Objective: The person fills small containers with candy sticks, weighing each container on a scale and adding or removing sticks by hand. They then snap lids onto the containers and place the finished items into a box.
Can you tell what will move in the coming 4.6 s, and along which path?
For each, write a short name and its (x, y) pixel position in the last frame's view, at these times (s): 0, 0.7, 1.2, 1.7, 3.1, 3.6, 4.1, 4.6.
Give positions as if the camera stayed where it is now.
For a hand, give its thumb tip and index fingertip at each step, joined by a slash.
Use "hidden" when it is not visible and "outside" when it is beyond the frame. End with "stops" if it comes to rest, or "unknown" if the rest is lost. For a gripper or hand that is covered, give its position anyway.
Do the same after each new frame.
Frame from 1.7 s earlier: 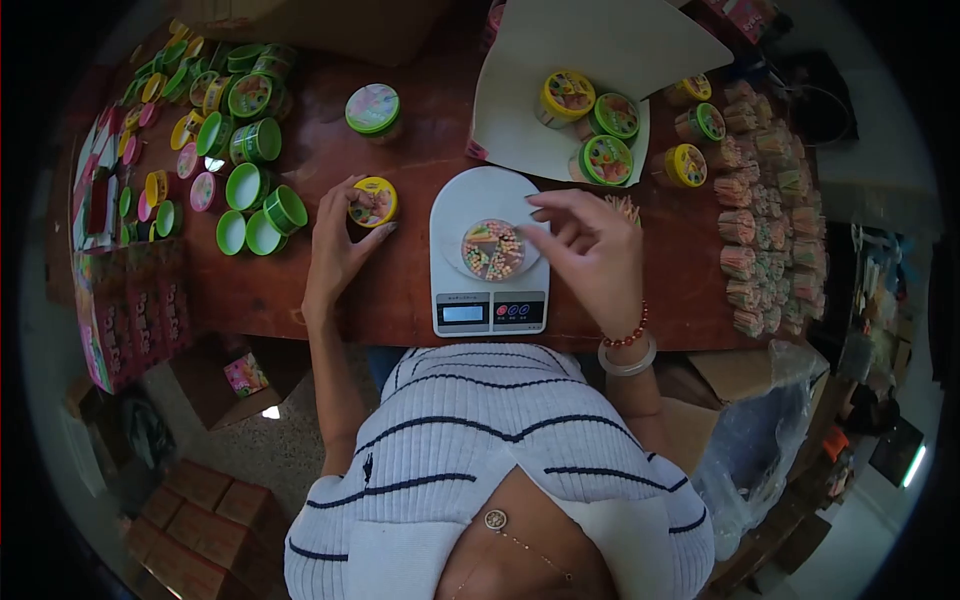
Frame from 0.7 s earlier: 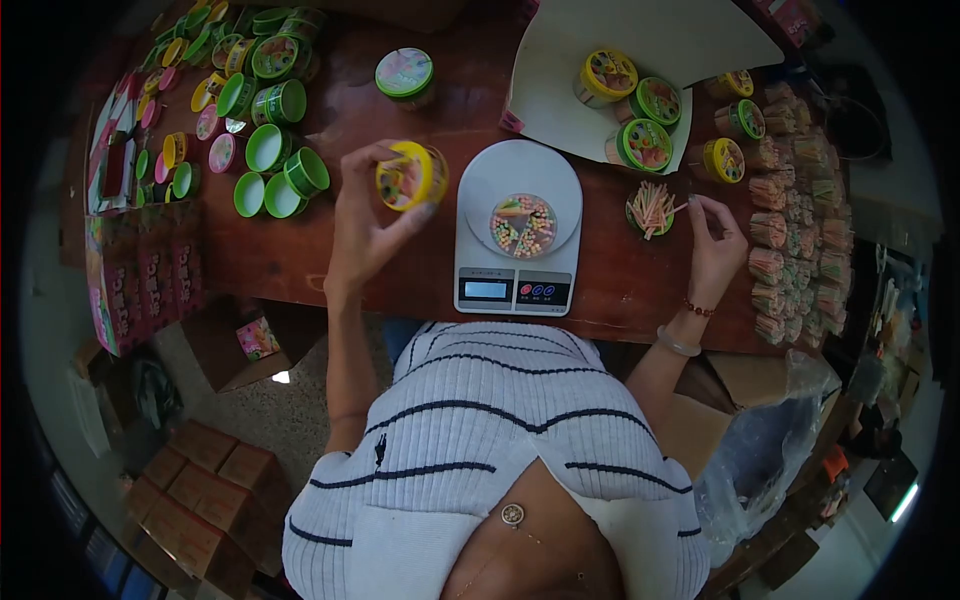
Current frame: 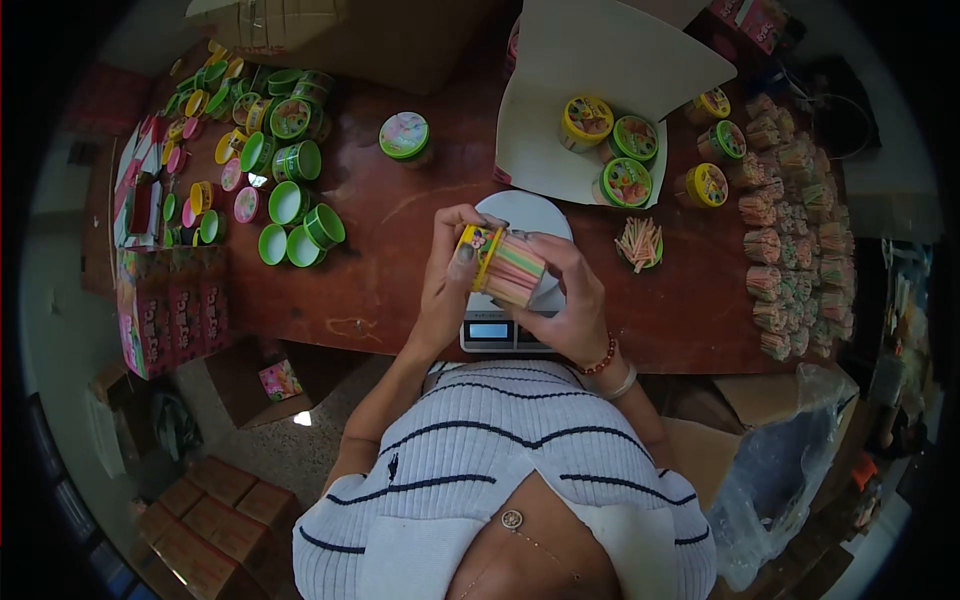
yellow lid: (480, 256) (536, 231) (561, 206) (581, 162) stops
clear container of candy sticks: (513, 271) (582, 265) (595, 233) (578, 176) stops
single candy stick: hidden hidden hidden hidden hidden (656, 233) (552, 242) (546, 238)
left hand: (483, 255)/(483, 220) (591, 253)/(590, 186) (625, 235)/(636, 183) (578, 187)/(586, 132) (335, 215)/(302, 175) (337, 214)/(308, 173) (333, 219)/(299, 179) (326, 227)/(292, 188)
right hand: (505, 301)/(532, 245) (636, 248)/(586, 216) (665, 227)/(651, 221) (816, 173)/(832, 159) (645, 232)/(658, 215) (667, 233)/(668, 225) (576, 241)/(574, 227) (562, 244)/(563, 233)

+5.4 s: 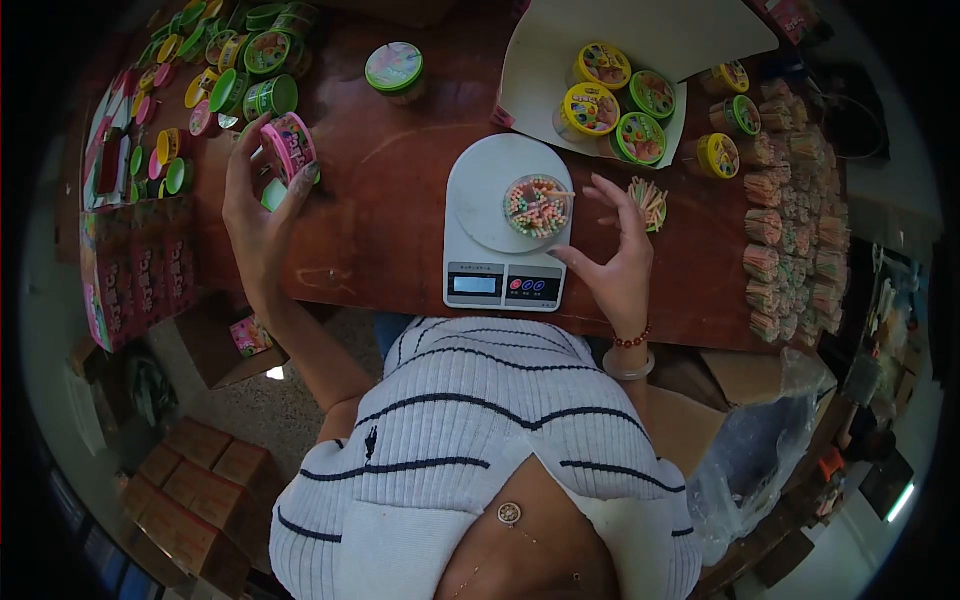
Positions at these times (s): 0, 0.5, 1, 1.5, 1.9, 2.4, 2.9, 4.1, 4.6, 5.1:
pink lid: (291, 147) (392, 155) (522, 196) (528, 184) (595, 225) (555, 44) stops
clear container of candy sticks: (537, 207) (516, 207) (556, 219) (568, 204) (616, 233) (547, 58) (542, 68) stops
pink lid: hidden hidden hidden hidden hidden hidden hidden (350, 160) (378, 178) (378, 178)
clear container of candy sticks: hidden hidden hidden hidden hidden hidden (784, 185) (522, 201) (515, 202) (563, 209)
left hand: (310, 165)/(270, 118) (414, 190)/(381, 102) (537, 188)/(530, 151) (568, 200)/(551, 144) (637, 263)/(648, 189) (583, 69)/(583, 25) (239, 97)/(217, 82) (371, 176)/(346, 124) (518, 242)/(526, 150) (557, 236)/(575, 178)
right hand: (554, 248)/(600, 178) (524, 236)/(546, 181) (535, 230)/(572, 185) (609, 232)/(588, 167) (654, 202)/(617, 189) (804, 173)/(831, 196) (772, 180)/(805, 164) (612, 211)/(638, 173) (533, 211)/(546, 148) (618, 178)/(559, 149)

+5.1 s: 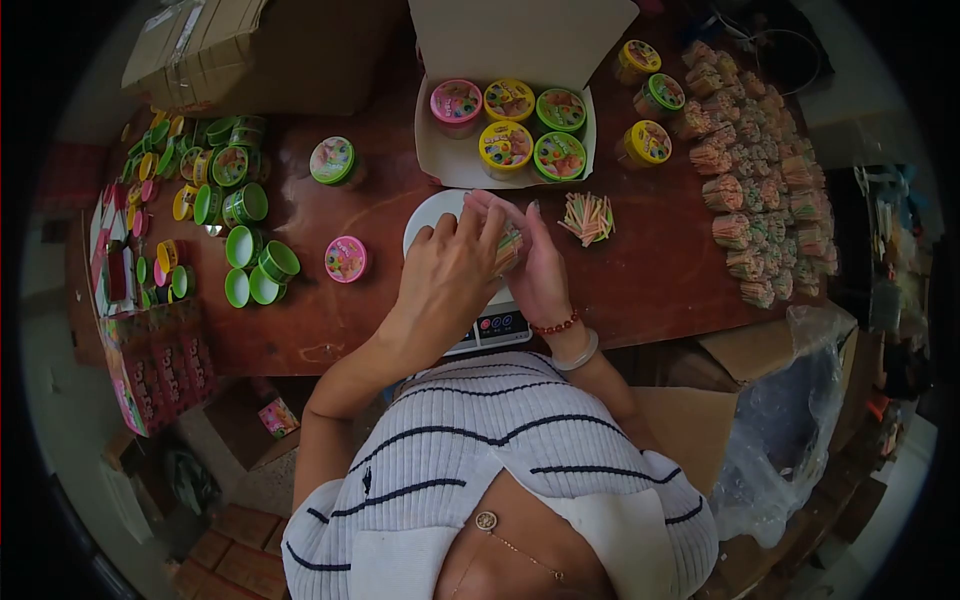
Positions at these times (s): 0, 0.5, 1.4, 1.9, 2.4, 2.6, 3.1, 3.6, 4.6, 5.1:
clear container of candy sticks: (506, 244) (513, 235) (472, 256) stops
bunch of green candy sticks: hidden hidden hidden (456, 267) (531, 207) (611, 190) (594, 223) (591, 231) (583, 234) (578, 238)
left hand: (495, 272)/(493, 217) (502, 266)/(501, 204) (440, 286)/(420, 233) (460, 283)/(462, 258) (505, 224)/(515, 192) (483, 212)/(495, 162) (437, 269)/(439, 257) (453, 279)/(459, 268) (451, 274)/(450, 270) (454, 274)/(450, 271)
right hand: (538, 203)/(480, 194) (547, 202)/(499, 182) (446, 249)/(426, 218) (445, 260)/(419, 216) (495, 212)/(460, 166) (630, 168)/(580, 136) (602, 207)/(580, 220) (590, 212)/(569, 227) (581, 215)/(562, 233) (577, 219)/(558, 237)

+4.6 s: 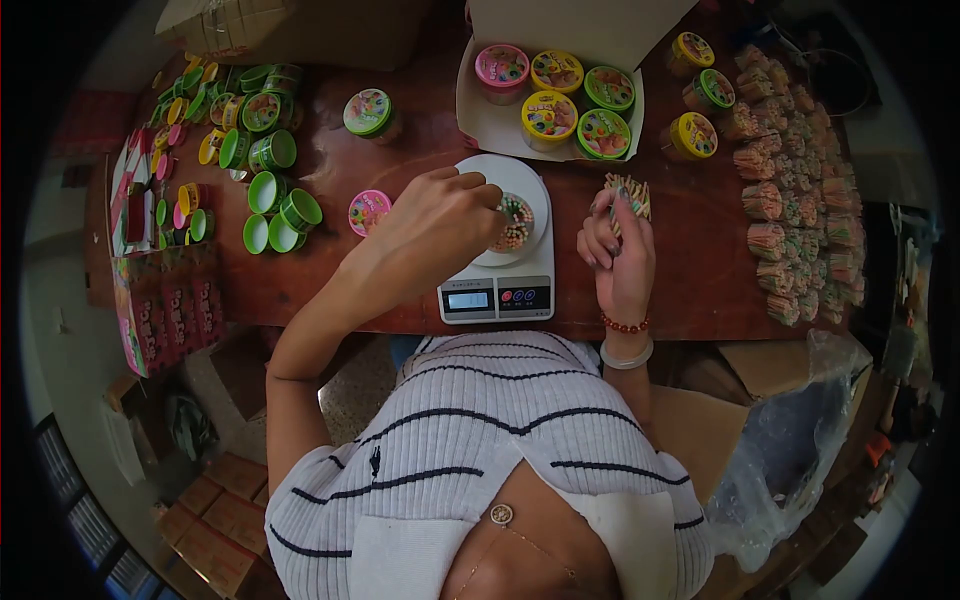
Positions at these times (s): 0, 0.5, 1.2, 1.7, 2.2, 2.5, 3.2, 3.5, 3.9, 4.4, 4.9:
pink lid: (369, 211) (369, 211) (369, 211) (369, 211) (369, 211) (369, 211) (370, 212) (425, 205) (378, 210) stops
bunch of green candy sticks: (621, 214) (616, 218) (608, 220) (519, 238) (586, 217) (559, 228) (615, 242) (602, 238) (609, 248) (612, 256) (607, 246)
left hand: (478, 237)/(479, 232) (482, 237)/(478, 234) (483, 237)/(478, 233) (484, 234)/(479, 214) (446, 214)/(467, 225) (444, 246)/(468, 243) (390, 229)/(364, 183) (434, 224)/(407, 157) (394, 217)/(381, 176) (506, 240)/(510, 233) (518, 229)/(517, 218)
right hand: (621, 195)/(600, 210) (617, 198)/(595, 214) (610, 199)/(584, 220) (530, 213)/(497, 234) (575, 203)/(554, 216) (554, 208)/(533, 208) (634, 204)/(624, 216) (615, 205)/(601, 229) (621, 208)/(609, 219) (623, 210)/(610, 223) (612, 203)/(591, 214)

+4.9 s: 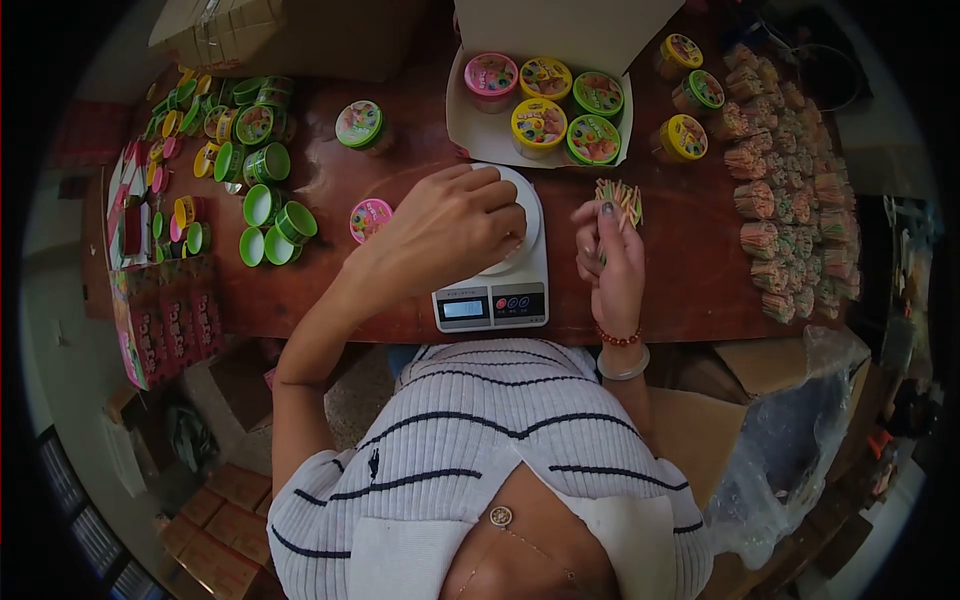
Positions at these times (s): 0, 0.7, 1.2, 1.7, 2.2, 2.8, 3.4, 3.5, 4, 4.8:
pink lid: (370, 220) (370, 220) (493, 232) (487, 200) (482, 186) (525, 212) (520, 181) (524, 210) (483, 99) (482, 115)
clear container of candy sticks: (495, 233) (495, 233) (495, 233) (535, 214) (531, 208) (561, 220) (560, 209) (567, 216) (484, 111) hidden
bunch of green candy sticks: (598, 252) (617, 284) (608, 286) hidden hidden hidden hidden hidden (615, 239) (712, 303)
left hand: (509, 238)/(508, 227) (384, 242)/(373, 196) (488, 269)/(506, 200) (507, 228)/(483, 159) (511, 199)/(490, 140) (551, 223)/(531, 153) (550, 206)/(520, 136) (557, 224)/(528, 150) (512, 109)/(492, 62) outside
right hand: (602, 209)/(581, 220) (649, 218)/(644, 226) (606, 215)/(597, 216) (547, 225)/(508, 227) (542, 216)/(529, 181) (600, 177)/(546, 225) (607, 197)/(557, 179) (596, 183)/(542, 189) (638, 166)/(580, 201) (747, 263)/(714, 269)

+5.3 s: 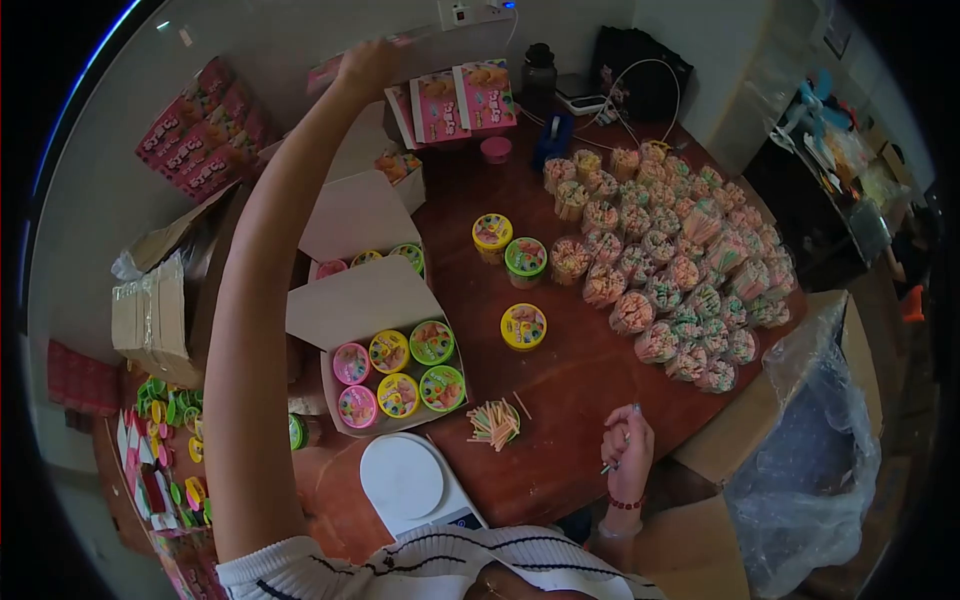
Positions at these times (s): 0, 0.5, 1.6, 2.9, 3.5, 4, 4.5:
bunch of green candy sticks: (612, 462) hidden hidden hidden hidden hidden (475, 505)
empty pink and white display box: (360, 64) hidden (270, 531) stops
clear container of candy sticks: hidden hidden (622, 321) (605, 390) (402, 484) stops

